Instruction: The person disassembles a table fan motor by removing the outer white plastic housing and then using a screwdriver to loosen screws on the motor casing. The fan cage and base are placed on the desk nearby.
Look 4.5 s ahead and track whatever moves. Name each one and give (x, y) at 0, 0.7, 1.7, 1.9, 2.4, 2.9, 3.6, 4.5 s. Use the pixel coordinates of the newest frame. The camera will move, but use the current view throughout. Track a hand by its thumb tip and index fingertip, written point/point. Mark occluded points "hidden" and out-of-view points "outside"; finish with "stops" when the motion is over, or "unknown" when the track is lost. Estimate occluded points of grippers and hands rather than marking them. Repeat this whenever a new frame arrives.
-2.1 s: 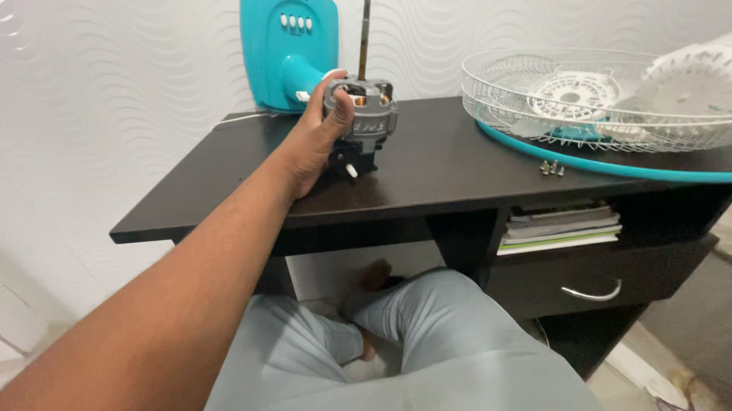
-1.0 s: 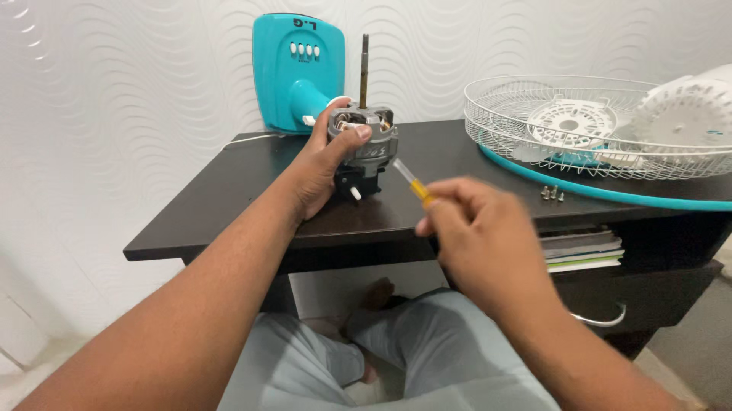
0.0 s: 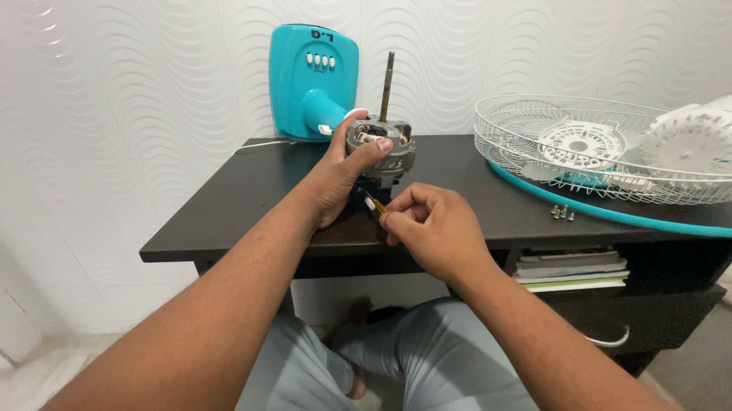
right hand: (389, 219)/(390, 224) (388, 215)/(384, 229) (376, 181)/(379, 190) (365, 195)/(375, 206) (366, 198)/(374, 208) (378, 212)/(383, 208) (376, 213)/(376, 205) (380, 215)/(373, 205)

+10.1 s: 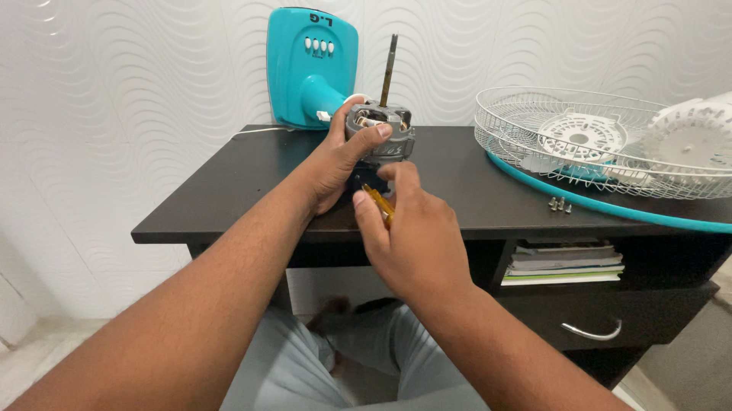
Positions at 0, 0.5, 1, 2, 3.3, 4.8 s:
yellow-handled screwdriver: (380, 202) (385, 202) (463, 126) (409, 143) (412, 147) (412, 149)
left hand: (386, 131)/(360, 99) (386, 130)/(361, 99) (387, 126)/(355, 97) (360, 175)/(340, 185) (359, 179)/(341, 192) (354, 170)/(339, 182)
right hand: (365, 198)/(379, 192) (368, 203)/(369, 183) (410, 168)/(423, 135) (377, 126)/(382, 129) (383, 130)/(389, 135) (386, 130)/(386, 139)

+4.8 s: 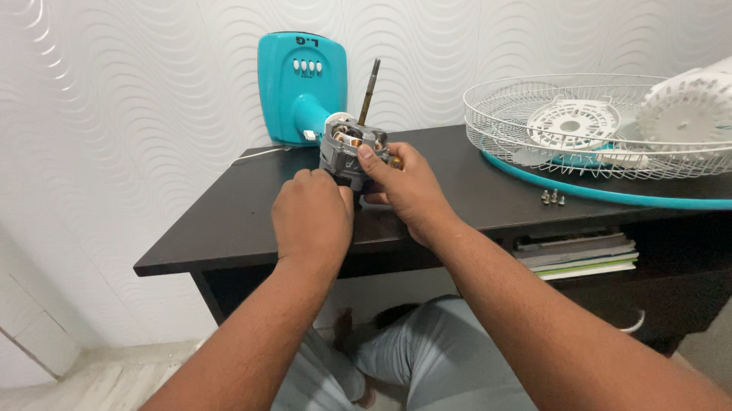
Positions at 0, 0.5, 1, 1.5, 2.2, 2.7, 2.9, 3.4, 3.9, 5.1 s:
fan motor on teal stand: (351, 153) (350, 153) (359, 152) (366, 155) (368, 163) (367, 155) (378, 164) (379, 170) (380, 173) (372, 173)
yellow-handled screwdriver: (395, 161) (396, 160) (409, 155) (466, 130) (431, 123) (398, 132) (480, 127) (632, 141) (611, 150) (454, 133)
small metal screw: hidden hidden (333, 178) (343, 172) (357, 176) (359, 177) (424, 173) (576, 186) hidden (426, 175)
left hand: (340, 187)/(328, 200) (333, 192)/(327, 214) (332, 185)/(328, 192) (338, 176)/(337, 180) (352, 185)/(354, 183) (356, 188)/(358, 184) (357, 194)/(359, 179) (348, 217)/(359, 185) (345, 215)/(355, 186) (321, 210)/(347, 187)
right hand: (365, 146)/(371, 153) (365, 147)/(371, 153) (368, 144)/(391, 142) (403, 132)/(418, 131) (385, 156)/(387, 157) (365, 183)/(368, 175) (433, 174)/(439, 171) (586, 188)/(597, 188) (584, 203)/(594, 198) (428, 184)/(429, 173)

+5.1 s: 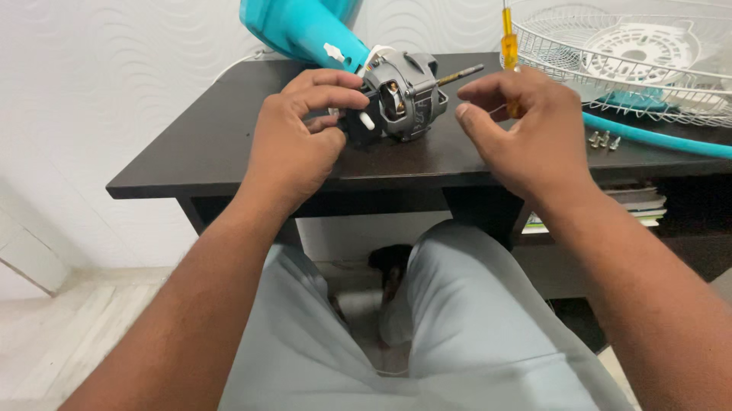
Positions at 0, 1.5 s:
yellow-handled screwdriver: (509, 48) (476, 86)
dark plastic gearbox cover: (360, 121) (395, 165)
left hand: (333, 137)/(366, 110) (356, 117)/(354, 87)
right hand: (465, 114)/(468, 100) (448, 142)/(449, 134)

